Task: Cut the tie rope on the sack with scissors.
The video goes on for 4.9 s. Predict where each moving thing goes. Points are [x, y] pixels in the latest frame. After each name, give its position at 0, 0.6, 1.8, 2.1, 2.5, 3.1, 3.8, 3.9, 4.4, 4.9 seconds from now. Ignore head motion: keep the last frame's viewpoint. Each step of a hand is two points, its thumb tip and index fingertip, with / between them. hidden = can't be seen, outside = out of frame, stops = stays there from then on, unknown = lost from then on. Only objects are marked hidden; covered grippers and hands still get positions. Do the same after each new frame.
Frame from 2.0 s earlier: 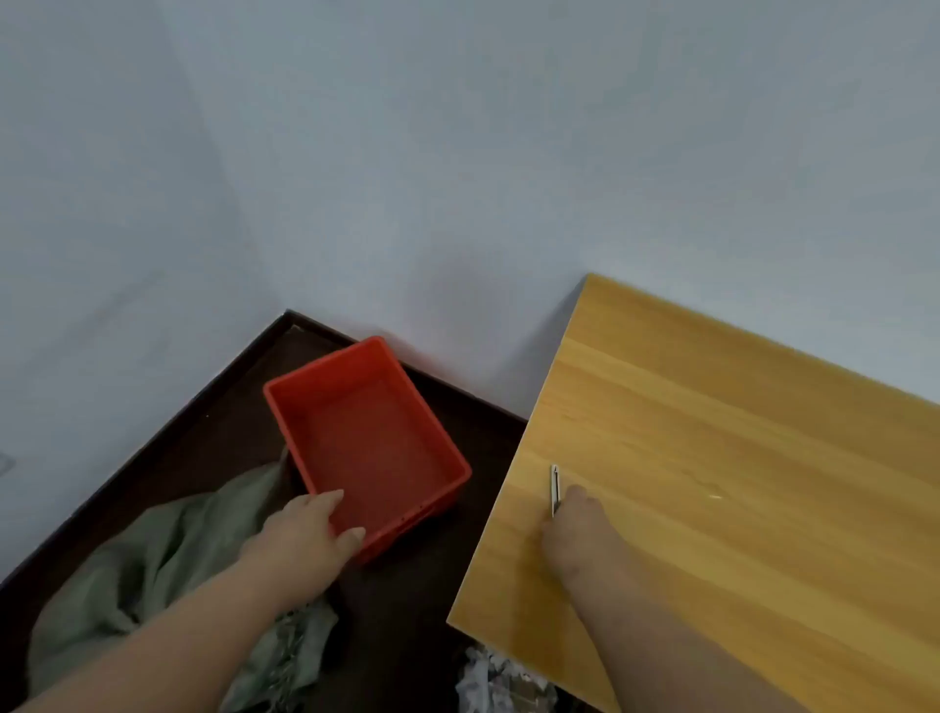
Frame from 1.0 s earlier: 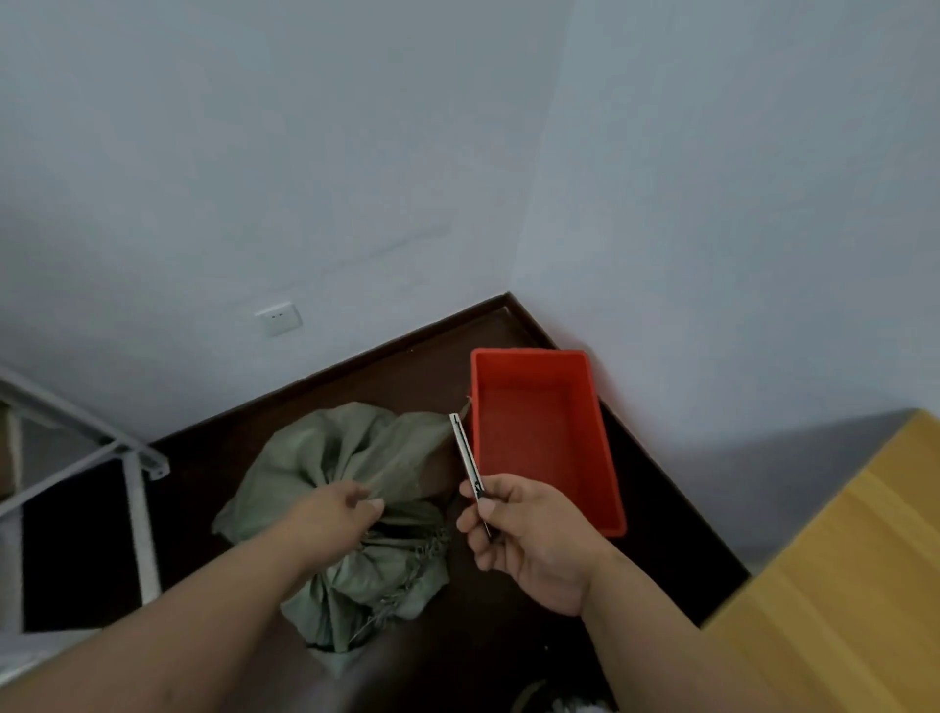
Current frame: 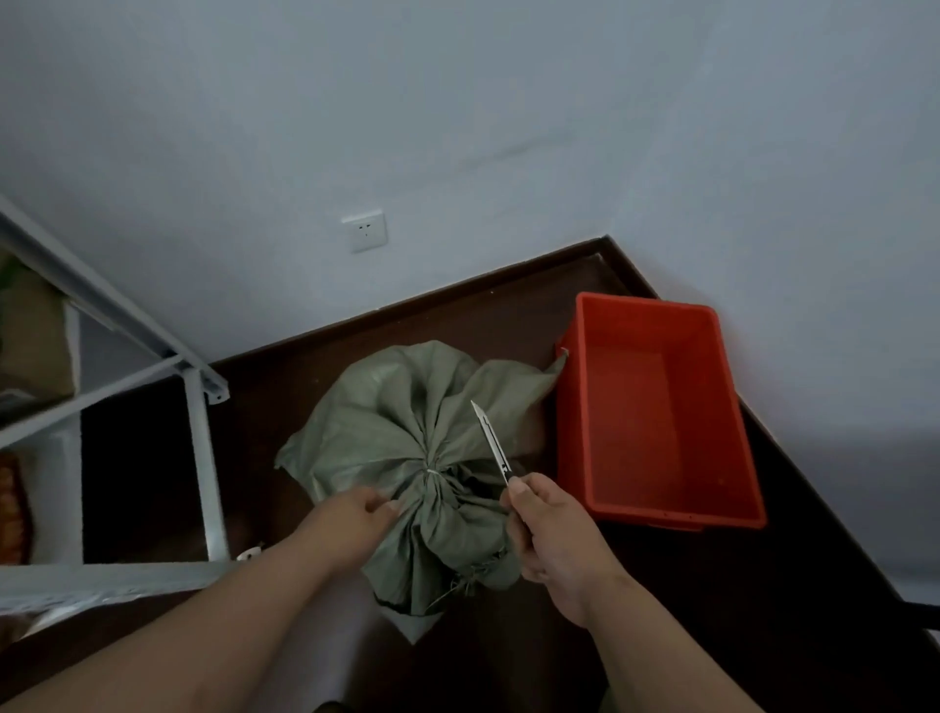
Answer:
silver utility knife: [496, 448] [493, 488] [454, 502] [454, 500] [454, 500] stops
left hand: [400, 496]/[397, 503] [435, 485]/[418, 464] [425, 475]/[428, 485] [425, 476]/[426, 485] [426, 476]/[426, 484] [428, 477]/[429, 486] [414, 470]/[419, 478] [413, 467]/[420, 478] [417, 467]/[423, 474] [421, 471]/[427, 484]
right hand: [512, 483]/[502, 504] [491, 507]/[481, 497] [462, 506]/[454, 517] [464, 506]/[458, 515] [464, 505]/[460, 514] [457, 499]/[446, 515] stops

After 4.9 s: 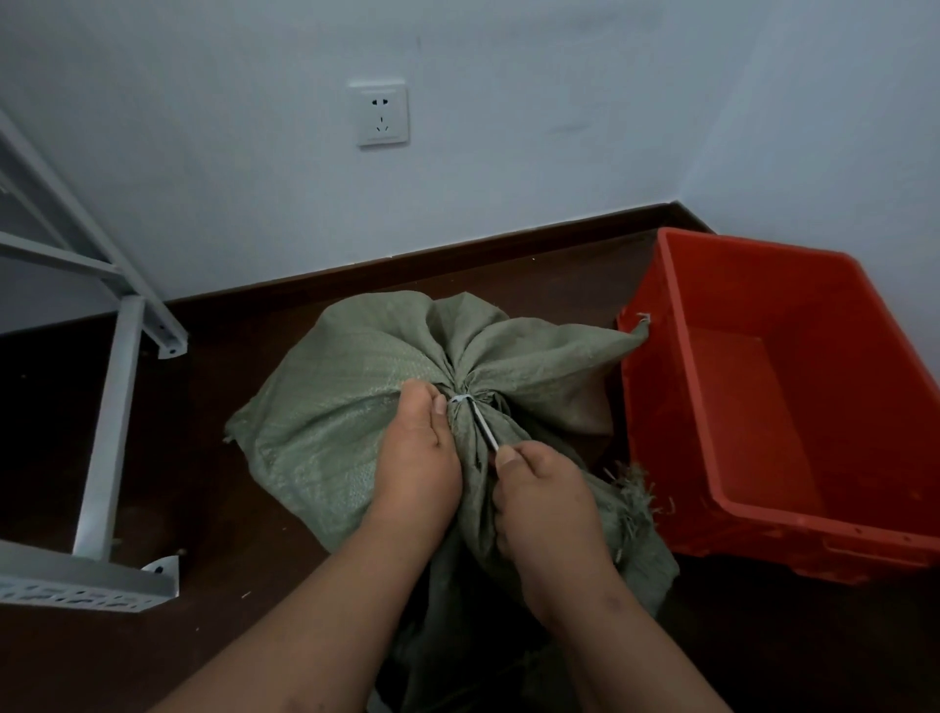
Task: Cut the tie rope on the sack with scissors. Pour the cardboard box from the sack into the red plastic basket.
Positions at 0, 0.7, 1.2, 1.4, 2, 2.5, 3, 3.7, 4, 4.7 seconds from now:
silver utility knife: [486, 429] [476, 446] [478, 445] [485, 440] [475, 442] [538, 419] [576, 390] [900, 501] outside outside
white zip tie: [460, 398] [444, 413] [446, 415] [447, 408] [444, 411] [434, 414] [458, 344] [767, 495] outside outside
left hand: [436, 391]/[446, 412] [426, 400]/[431, 419] [425, 402]/[432, 420] [427, 402]/[434, 422] [429, 397]/[434, 415] [421, 399]/[428, 418] [405, 337]/[426, 349] [741, 528]/[762, 535] outside outside
right hand: [495, 449]/[472, 467] [488, 463]/[473, 493] [489, 465]/[480, 486] [495, 463]/[484, 481] [481, 458]/[473, 491] [545, 440]/[517, 444] [548, 409]/[536, 410] [842, 506]/[819, 523] outside outside

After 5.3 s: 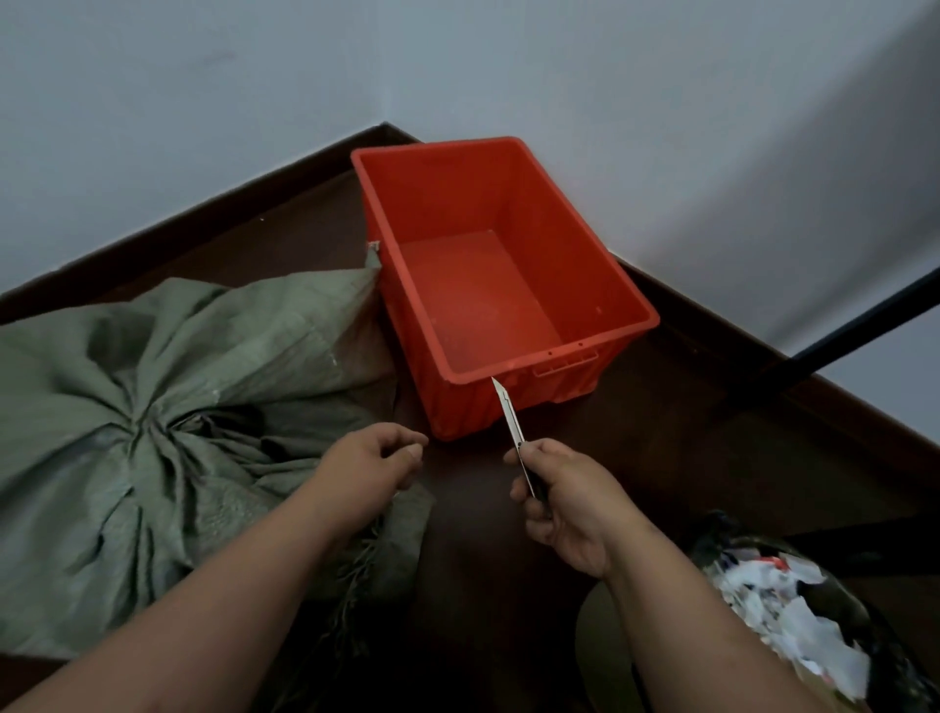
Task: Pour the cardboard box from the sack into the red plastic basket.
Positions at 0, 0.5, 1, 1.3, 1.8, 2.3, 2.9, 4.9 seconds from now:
silver utility knife: [519, 438] [511, 469] [520, 534] [523, 547] stops
green woven sack: [169, 441] [169, 441] [169, 441] [169, 441] [192, 467] [180, 470] [167, 458] outside
left hand: [416, 450]/[430, 446] [396, 441]/[407, 434] [387, 425]/[388, 403] [364, 424]/[364, 401] [158, 432]/[120, 433] [178, 527]/[122, 435] [139, 445]/[111, 390] unknown
right hand: [520, 451]/[506, 462] [516, 492]/[501, 487] [514, 523]/[502, 530] [529, 521]/[513, 532] [317, 476]/[315, 436] [273, 447]/[270, 453] [205, 530]/[253, 405] unknown

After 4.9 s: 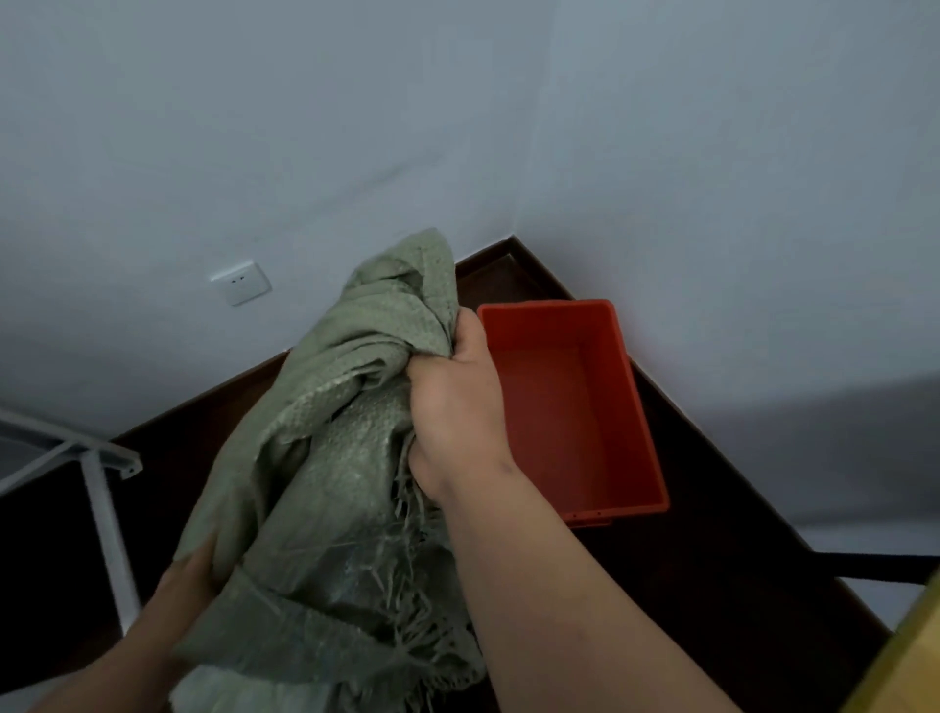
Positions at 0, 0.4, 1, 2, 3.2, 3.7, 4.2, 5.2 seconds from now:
green woven sack: [345, 492] [397, 377] [506, 288] [645, 267] [635, 136] [640, 225] [647, 237] [652, 255]
right hand: [396, 353]/[393, 305] [550, 275]/[575, 235] [633, 301]/[659, 276] [563, 281]/[562, 294] [600, 182]/[658, 120] [712, 135]/[691, 148] [748, 145]/[728, 144] [673, 205]/[669, 192]

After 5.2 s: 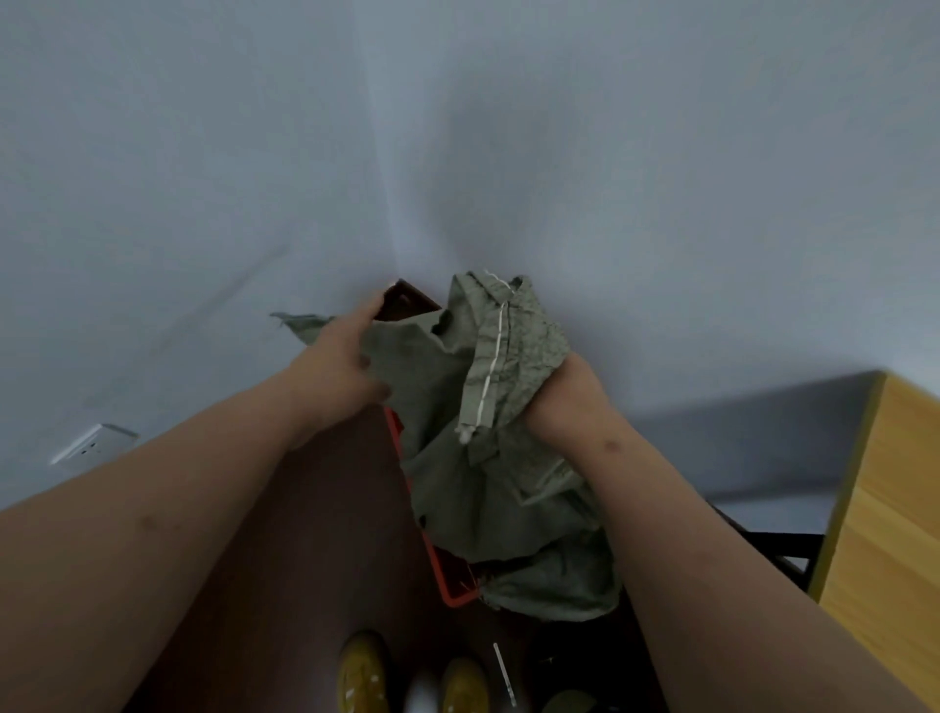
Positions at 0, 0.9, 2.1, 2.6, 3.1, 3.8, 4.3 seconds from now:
green woven sack: [485, 448] [526, 391] [538, 361] [557, 275] [529, 232] [470, 197] [505, 189]
left hand: [399, 383]/[390, 296] [447, 237]/[440, 239] [530, 103]/[513, 117] outside outside [389, 20]/outside outside
right hand: [496, 380]/[496, 344] [587, 312]/[579, 295] unknown

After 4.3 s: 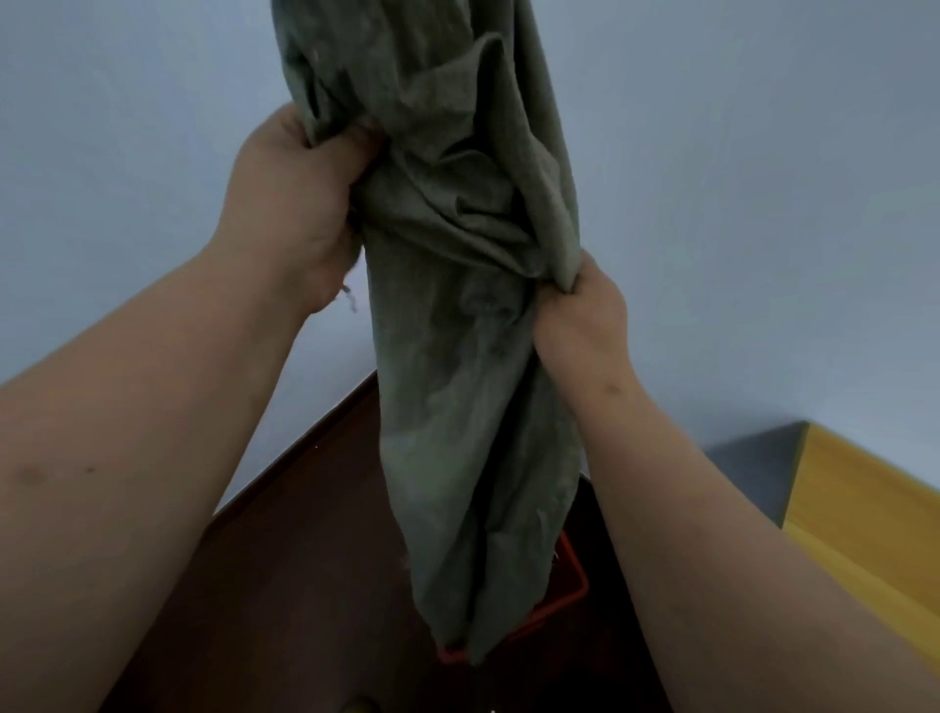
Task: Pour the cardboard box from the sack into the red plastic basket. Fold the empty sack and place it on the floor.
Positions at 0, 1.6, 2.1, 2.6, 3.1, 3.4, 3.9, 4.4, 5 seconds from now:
green woven sack: [463, 301] [440, 178] [298, 225] [153, 273] [4, 322] outside outside outside outside
left hand: [391, 135]/[397, 110] outside unknown
right hand: [542, 281]/[527, 260] [576, 239]/[555, 238] unknown

